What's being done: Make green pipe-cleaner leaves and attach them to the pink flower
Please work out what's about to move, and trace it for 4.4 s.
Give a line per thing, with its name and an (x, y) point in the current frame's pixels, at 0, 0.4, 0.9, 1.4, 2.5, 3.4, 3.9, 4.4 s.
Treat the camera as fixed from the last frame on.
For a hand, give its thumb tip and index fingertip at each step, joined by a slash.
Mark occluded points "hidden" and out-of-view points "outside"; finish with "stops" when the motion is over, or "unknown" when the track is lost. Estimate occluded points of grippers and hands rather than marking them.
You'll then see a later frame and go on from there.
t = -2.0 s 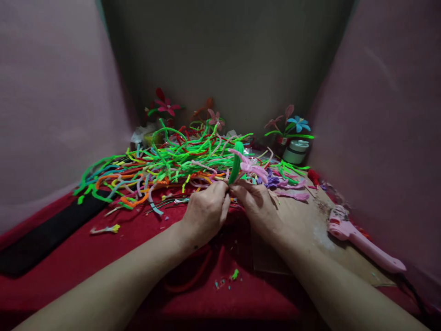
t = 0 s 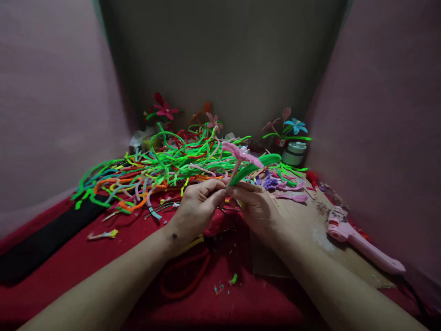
left hand: (228, 191)/(228, 201) (232, 195)/(227, 208) (227, 192)/(226, 199) (231, 195)/(224, 209) (229, 190)/(229, 191) (232, 198)/(231, 207) (230, 193)/(233, 194) (230, 196)/(231, 198)
right hand: (230, 190)/(225, 186) (231, 195)/(225, 180) (228, 194)/(226, 183) (231, 195)/(226, 181) (232, 188)/(235, 186) (231, 196)/(225, 186) (227, 193)/(222, 180) (230, 187)/(227, 180)

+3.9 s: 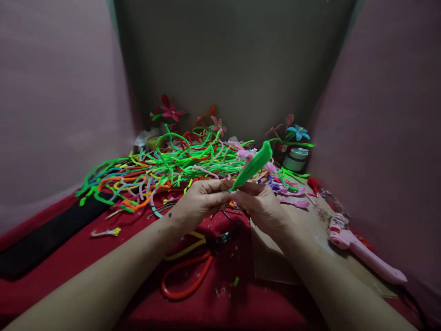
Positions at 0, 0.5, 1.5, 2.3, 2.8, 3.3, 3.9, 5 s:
left hand: (234, 195)/(237, 196) (235, 199)/(235, 200) (233, 199)/(230, 213) (237, 198)/(233, 209) (238, 198)/(242, 201) (229, 198)/(234, 200) (237, 209)/(230, 219) (234, 205)/(231, 218)
right hand: (232, 195)/(227, 182) (234, 190)/(231, 183) (236, 197)/(232, 192) (235, 193)/(232, 187) (235, 201)/(231, 192) (232, 194)/(229, 188) (236, 205)/(229, 195) (234, 201)/(228, 190)

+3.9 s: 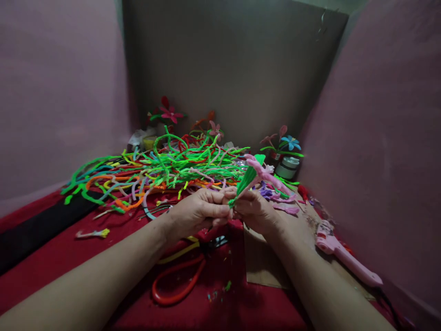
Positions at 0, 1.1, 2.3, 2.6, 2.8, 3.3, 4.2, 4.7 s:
left hand: (234, 212)/(226, 222) (230, 208)/(227, 221) (233, 203)/(229, 213) (231, 208)/(231, 217) (230, 210)/(227, 220) (227, 203)/(229, 201) (233, 200)/(225, 210) (226, 205)/(228, 206)
right hand: (232, 208)/(226, 199) (230, 205)/(225, 194) (231, 197)/(227, 196) (229, 200)/(222, 198) (234, 205)/(225, 198) (233, 195)/(231, 196) (234, 199)/(228, 194) (233, 194)/(230, 193)

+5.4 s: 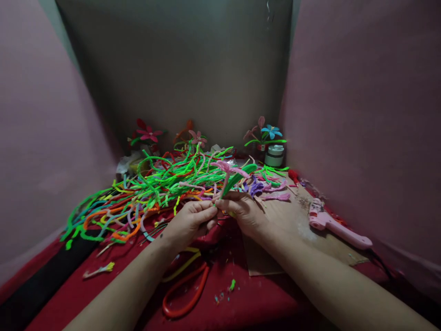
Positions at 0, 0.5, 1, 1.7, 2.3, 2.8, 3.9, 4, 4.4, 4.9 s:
pink pipe-cleaner flower with green leaf: (232, 178) (232, 181) (228, 177) (224, 175) (222, 175) (228, 177) (233, 178) (235, 178) (233, 176) (225, 174)
left hand: (219, 208)/(217, 221) (213, 209)/(215, 213) (218, 205)/(214, 211) (221, 206)/(217, 220) (218, 205)/(214, 215) (220, 206)/(218, 218) (218, 206)/(218, 218) (217, 210)/(219, 214) (218, 208)/(217, 219) (214, 208)/(214, 217)

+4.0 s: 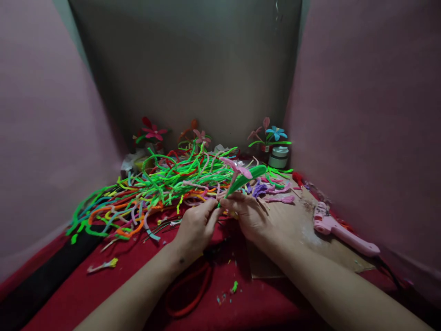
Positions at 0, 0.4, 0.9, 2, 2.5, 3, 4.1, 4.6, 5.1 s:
pink pipe-cleaner flower with green leaf: (240, 178) (237, 176) (229, 173) (227, 175) (232, 177) (231, 173) (239, 176) (236, 171) (229, 171)
left hand: (221, 210)/(222, 214) (222, 208)/(220, 219) (218, 208)/(218, 217) (222, 207)/(217, 219) (221, 211)/(219, 219) (221, 206)/(221, 214) (221, 210)/(224, 217) (223, 211)/(224, 223) (221, 207)/(216, 220)
right hand: (221, 201)/(222, 201) (220, 203)/(218, 205) (220, 204)/(210, 200) (219, 205)/(215, 207) (221, 209)/(216, 205) (221, 202)/(214, 198) (221, 201)/(215, 204) stops

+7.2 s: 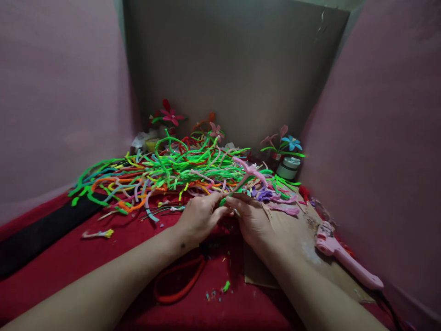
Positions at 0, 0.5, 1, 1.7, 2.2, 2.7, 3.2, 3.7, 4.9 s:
pink pipe-cleaner flower with green leaf: (247, 176) (247, 172) (249, 171) (244, 173) (248, 175) (246, 171) (251, 177) (247, 169) (227, 176)

